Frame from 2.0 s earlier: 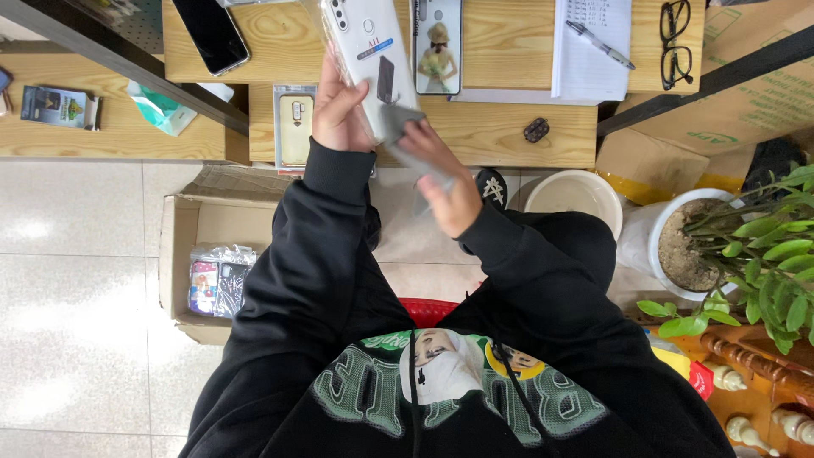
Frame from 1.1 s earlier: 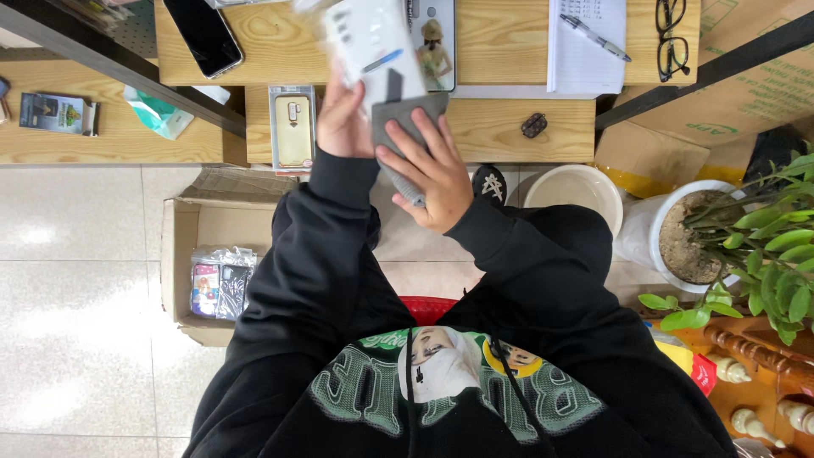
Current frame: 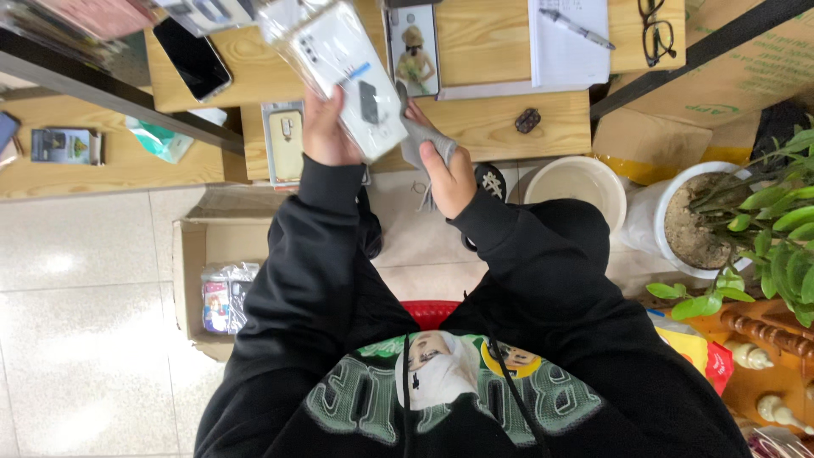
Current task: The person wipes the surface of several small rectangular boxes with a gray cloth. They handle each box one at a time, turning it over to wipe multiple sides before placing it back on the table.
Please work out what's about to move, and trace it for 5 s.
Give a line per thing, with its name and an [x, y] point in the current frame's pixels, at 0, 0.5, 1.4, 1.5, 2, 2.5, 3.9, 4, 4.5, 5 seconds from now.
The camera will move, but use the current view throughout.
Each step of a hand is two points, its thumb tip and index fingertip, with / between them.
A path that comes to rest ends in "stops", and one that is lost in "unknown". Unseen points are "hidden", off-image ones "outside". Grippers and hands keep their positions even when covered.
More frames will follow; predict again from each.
clear phone case in plastic packaging: [346, 74] [436, 118] [416, 118] [391, 101] [397, 99] [404, 105] [414, 163] [402, 141] [405, 145] [416, 154]
gray cloth: [424, 134] [494, 90] [481, 91] [465, 114] [420, 154] [452, 111] [418, 127] [430, 113] [438, 122] [467, 93]
left hand: [339, 89]/[326, 50] [425, 126]/[433, 92] [413, 124]/[423, 80] [390, 112]/[404, 81] [389, 115]/[380, 80] [400, 108]/[388, 69] [413, 153]/[426, 136] [410, 153]/[423, 137] [421, 149]/[430, 135] [424, 141]/[429, 108]
right hand: [421, 142]/[409, 112] [510, 88]/[503, 53] [499, 95]/[494, 82] [468, 124]/[454, 85] [415, 168]/[405, 123] [482, 123]/[476, 112] [400, 182]/[380, 141] [416, 159]/[397, 117] [417, 146]/[404, 110] [453, 125]/[451, 85]

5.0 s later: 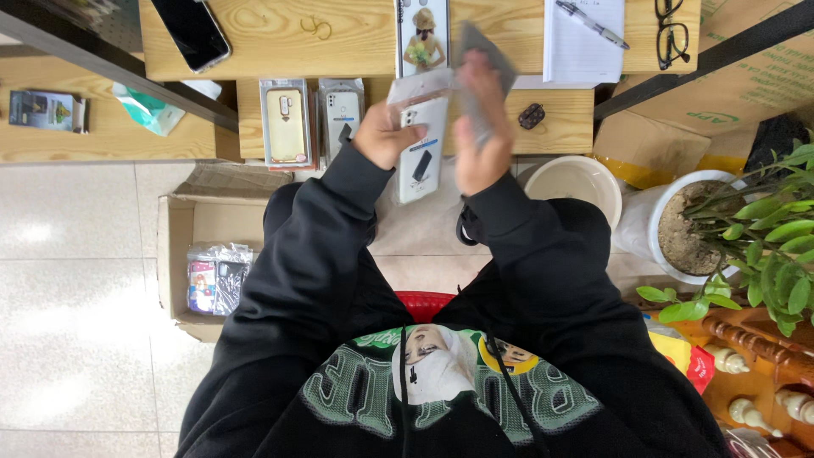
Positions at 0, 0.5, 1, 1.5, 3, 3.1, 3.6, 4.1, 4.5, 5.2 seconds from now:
clear phone case in plastic packaging: [421, 140] [409, 190] [414, 155] [413, 183] [321, 68] [324, 65] [379, 68] [377, 74] [382, 77] [400, 82]
gray cloth: [481, 79] [429, 120] [450, 100] [427, 111] [416, 134] [429, 134] [465, 117] [471, 92] [476, 94] [492, 70]
left hand: [430, 127]/[437, 93] [432, 142]/[439, 118] [421, 141]/[432, 119] [432, 135]/[438, 116] [244, 47]/[263, 18] [243, 52]/[269, 17] [411, 91]/[412, 103] [413, 97]/[401, 80] [417, 101]/[406, 73] [426, 113]/[415, 87]
right hand: [464, 112]/[465, 70] [403, 176]/[380, 125] [444, 112]/[444, 78] [406, 152]/[388, 108] [424, 139]/[398, 122] [457, 110]/[432, 115] [474, 107]/[460, 73] [471, 81]/[461, 69] [476, 76]/[469, 47] [482, 74]/[482, 57]

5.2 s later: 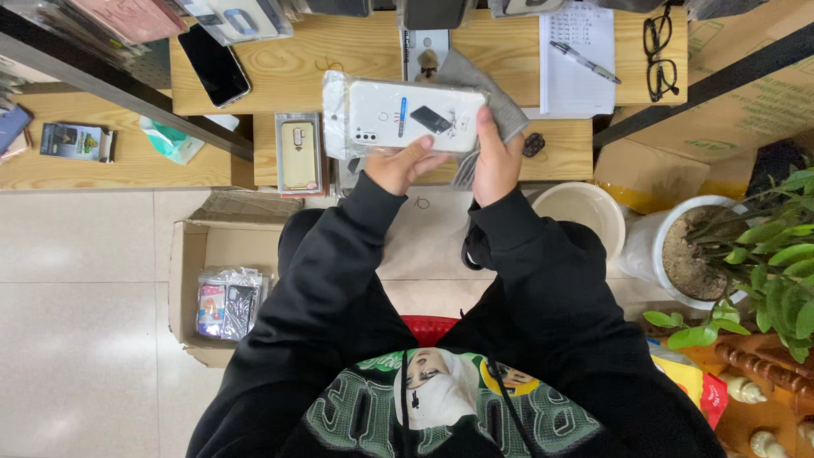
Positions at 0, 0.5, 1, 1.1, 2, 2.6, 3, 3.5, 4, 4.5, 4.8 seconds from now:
clear phone case in plastic packaging: [407, 117] [389, 114] [435, 158] [436, 154] [447, 179] [357, 111] [410, 135] [378, 113] [425, 143] [425, 162] [421, 176]
gray cloth: [492, 107] [394, 163] [456, 111] [473, 110] [462, 127] [416, 183] [446, 151] [440, 157] [476, 137] [469, 122] [449, 130]
left hand: [431, 145]/[422, 121] [347, 107]/[410, 92] [432, 164]/[440, 122] [424, 155]/[435, 117] [445, 162]/[455, 123] [354, 125]/[333, 73] [400, 162]/[401, 105] [352, 104]/[369, 75] [414, 147]/[416, 103] [423, 168]/[433, 141] [430, 174]/[437, 142]
right hand: [483, 110]/[482, 95] [380, 229]/[367, 191] [460, 139]/[451, 92] [485, 122]/[475, 83] [462, 144]/[457, 93] [422, 202]/[411, 165] [446, 166]/[439, 122] [446, 204]/[435, 153] [481, 164]/[464, 110] [450, 185]/[438, 127] [430, 170]/[424, 128]

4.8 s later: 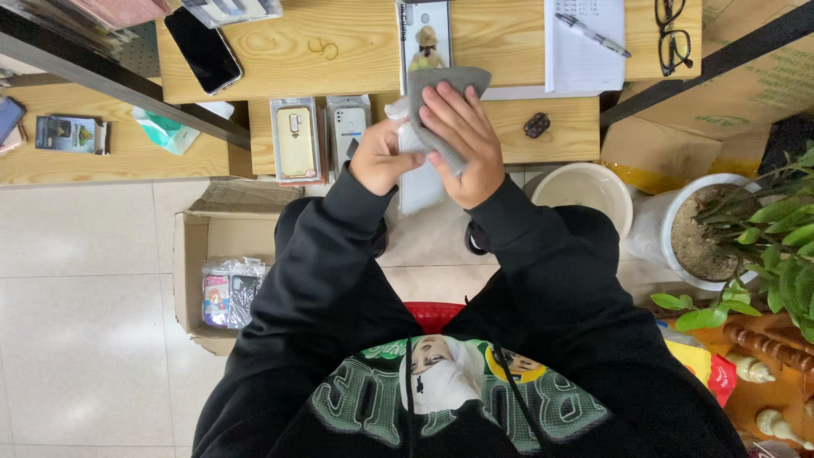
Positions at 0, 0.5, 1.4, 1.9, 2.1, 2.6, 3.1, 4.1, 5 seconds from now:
clear phone case in plastic packaging: [418, 159] [423, 151] [420, 172] [419, 169] [420, 161] [427, 159] [421, 159] [412, 193] [430, 171]
gray cloth: [445, 109] [453, 115] [438, 107] [437, 106] [444, 106] [466, 93] [440, 106] [425, 135] [473, 104]
left hand: [429, 157]/[435, 123] [426, 157]/[425, 157] [433, 158]/[429, 105] [428, 157]/[430, 114] [425, 156]/[430, 112] [417, 158]/[427, 93] [416, 161]/[426, 88] [426, 149]/[437, 121] [416, 171]/[433, 95]
right hand: [427, 154]/[419, 109] [439, 133]/[424, 99] [425, 156]/[411, 116] [433, 140]/[425, 105] [443, 126]/[438, 92] [474, 99]/[464, 95] [435, 138]/[436, 97] [397, 177]/[386, 140] [473, 102]/[461, 80]

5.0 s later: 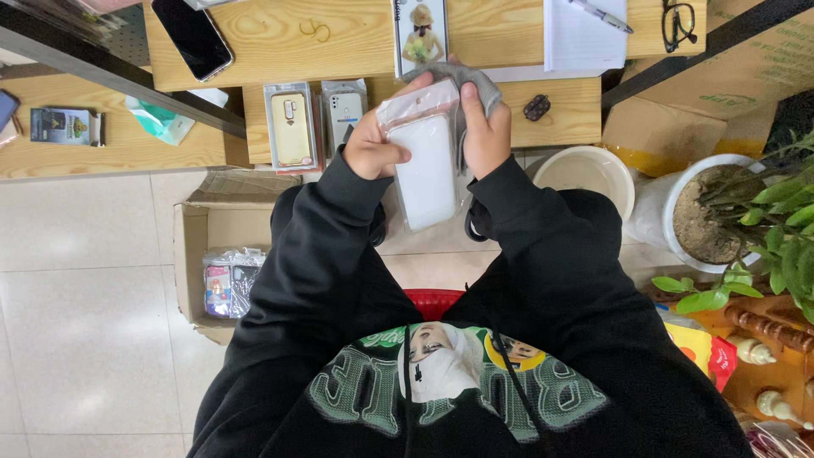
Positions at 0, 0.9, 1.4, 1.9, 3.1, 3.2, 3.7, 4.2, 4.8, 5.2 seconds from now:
clear phone case in plastic packaging: [425, 158] [420, 156] [412, 177] [428, 145] [415, 78] [429, 100] [432, 140] [391, 86] [419, 95] [419, 90]
gray cloth: [467, 87] [472, 86] [425, 106] [468, 88] [420, 116] [445, 86] [461, 85] [477, 89] [460, 96] [468, 101]
left hand: [410, 157]/[427, 79] [407, 148]/[422, 74] [425, 114]/[429, 89] [419, 136]/[433, 86] [370, 90]/[410, 74] [398, 102]/[435, 87] [434, 136]/[447, 84] [378, 94]/[374, 47] [407, 105]/[405, 56] [411, 100]/[387, 61]
right hand: [467, 85]/[454, 62] [484, 75]/[467, 65] [398, 146]/[388, 113] [467, 81]/[462, 52] [395, 156]/[377, 121] [408, 136]/[403, 89] [452, 124]/[436, 76] [504, 74]/[494, 69] [454, 113]/[449, 67] [479, 102]/[474, 79]

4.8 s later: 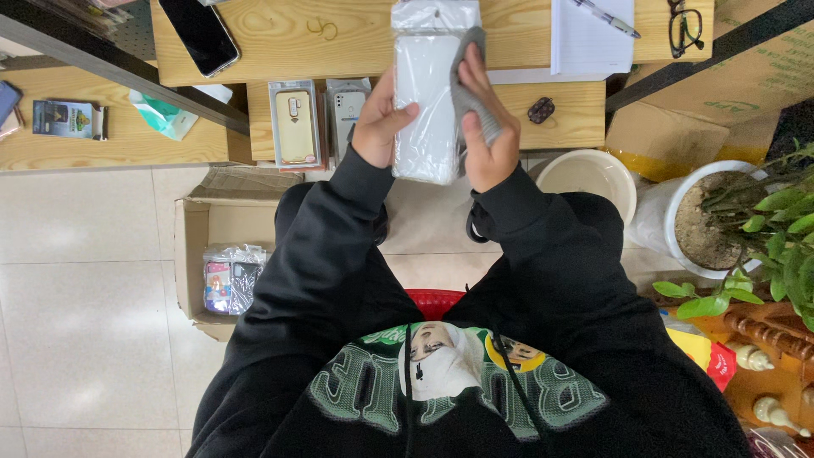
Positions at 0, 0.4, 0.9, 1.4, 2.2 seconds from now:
clear phone case in plastic packaging: [430, 94] [428, 89] [386, 63] [457, 109] [432, 17]
gray cloth: [472, 97] [478, 102] [398, 140] [481, 71] [537, 64]
left hand: [418, 104]/[416, 55] [421, 99]/[396, 59] [338, 68]/[403, 48] [454, 147]/[458, 82] [418, 35]/[413, 3]
right hand: [466, 113]/[461, 67] [490, 103]/[485, 80] [379, 189]/[365, 154] [472, 99]/[466, 51] [573, 44]/[564, 53]

